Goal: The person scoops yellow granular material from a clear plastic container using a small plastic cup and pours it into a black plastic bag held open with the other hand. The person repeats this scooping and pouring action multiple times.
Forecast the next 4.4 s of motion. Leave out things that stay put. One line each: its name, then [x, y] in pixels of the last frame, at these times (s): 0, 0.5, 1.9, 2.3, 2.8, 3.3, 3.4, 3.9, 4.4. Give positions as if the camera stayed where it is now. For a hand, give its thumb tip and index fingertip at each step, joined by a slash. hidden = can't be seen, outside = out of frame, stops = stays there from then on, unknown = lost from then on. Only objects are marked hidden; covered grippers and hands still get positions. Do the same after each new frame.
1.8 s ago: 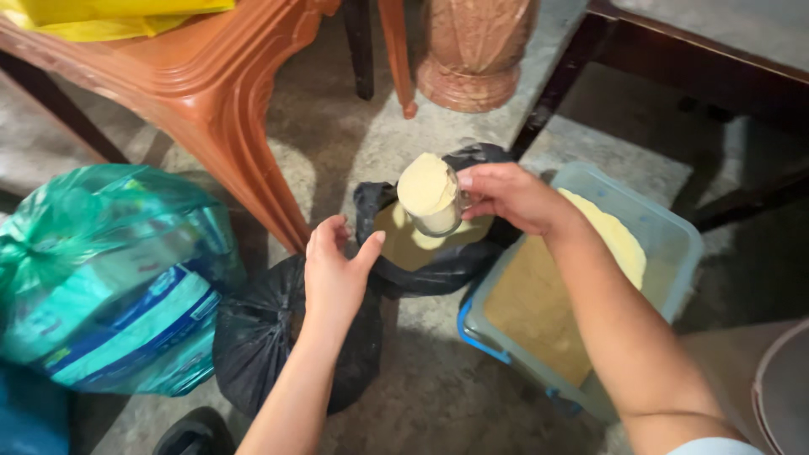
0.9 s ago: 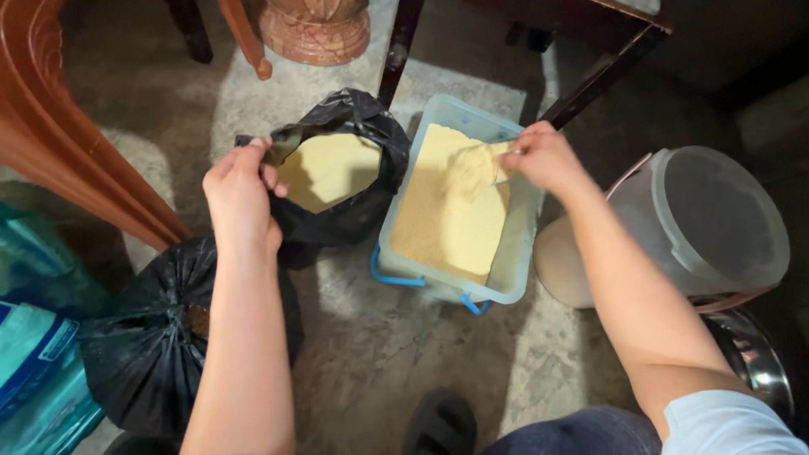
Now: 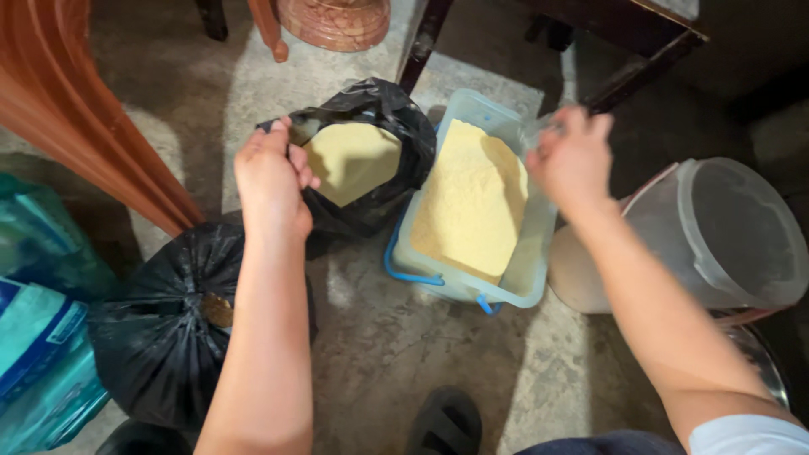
small clear plastic cup: [537, 136] [349, 142] hidden [323, 156] [328, 164] [466, 124] [500, 130] [490, 206] [462, 203]
open black plastic bag of yellow grain: [354, 162] [344, 164] [340, 151] [342, 155] [343, 163] stops
left hand: [279, 122]/[293, 123] [284, 146]/[298, 147] [283, 151]/[294, 133] [276, 148]/[289, 133] [272, 148]/[288, 137] [267, 141]/[282, 135] [266, 141]/[280, 134] [266, 137]/[279, 130] [264, 135]/[281, 123]
right hand: [540, 152]/[547, 150] [381, 137]/[386, 133] [318, 190]/[317, 187] [319, 181]/[313, 183] [360, 150]/[353, 151] [514, 107]/[504, 110] [543, 114]/[534, 116] [498, 214]/[507, 206] [468, 226]/[485, 218]

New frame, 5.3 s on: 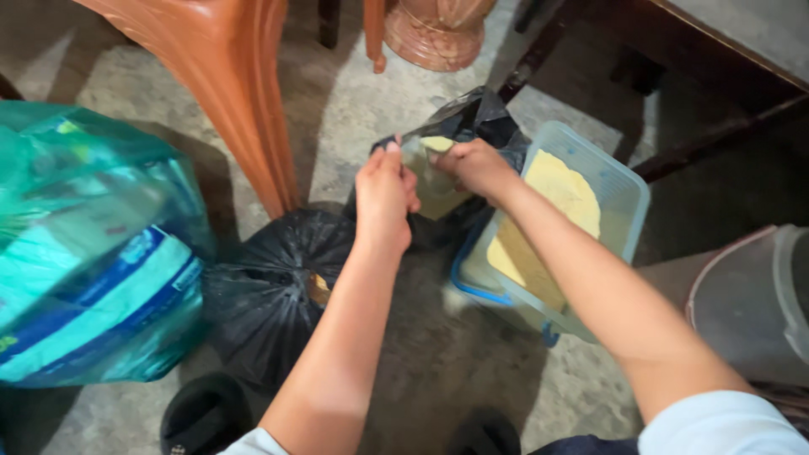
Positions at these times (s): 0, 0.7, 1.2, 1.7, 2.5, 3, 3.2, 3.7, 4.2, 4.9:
small clear plastic cup: [422, 159] hidden hidden hidden [436, 168] [562, 142] [609, 173] [589, 251] [613, 241] [508, 156]
left hand: [392, 144]/[406, 150] [402, 151]/[416, 152] [402, 150]/[414, 140] [401, 146]/[415, 139] [386, 141]/[400, 137] [384, 136]/[395, 127] [385, 134]/[396, 126] [388, 135]/[400, 126] [389, 136]/[400, 128] [397, 139]/[410, 149]
right hand: [436, 163]/[443, 171] [444, 178]/[445, 163] [429, 195]/[434, 187] [410, 200]/[405, 197] [470, 153]/[461, 155] [617, 134]/[598, 138] [660, 168]/[649, 171] [601, 257]/[603, 247] [609, 254]/[621, 249] [557, 154]/[546, 164]

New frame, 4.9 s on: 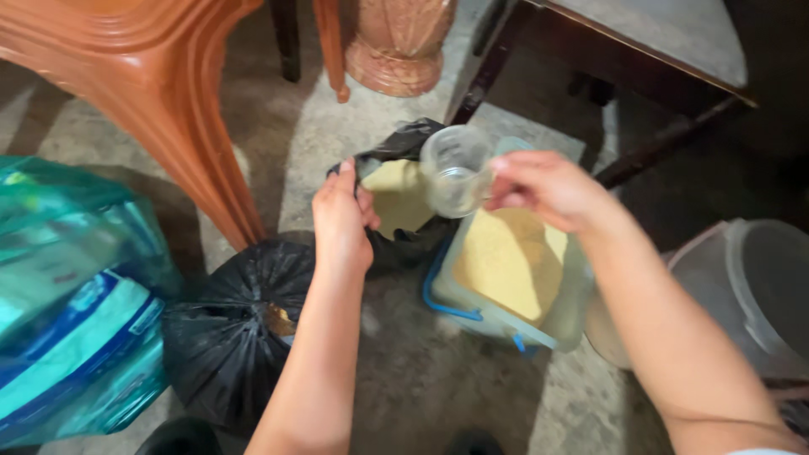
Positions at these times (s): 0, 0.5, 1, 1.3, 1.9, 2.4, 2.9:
small clear plastic cup: [456, 169] hidden hidden hidden [373, 221] [389, 201] [413, 179]
open black plastic bag of yellow grain: [397, 193] [401, 186] [406, 188] [412, 189] [423, 191] [423, 193] [411, 195]
left hand: [345, 161]/[361, 170] [347, 194]/[368, 203] [346, 191]/[368, 192] [344, 189]/[366, 193] [336, 187]/[361, 189] [340, 166]/[363, 172] [337, 158]/[356, 161]
right hand: [502, 165]/[494, 174] [400, 207]/[403, 196] [399, 235]/[404, 229] [384, 241]/[395, 235] [378, 213]/[385, 218] [408, 192]/[416, 200] [448, 165]/[450, 175]

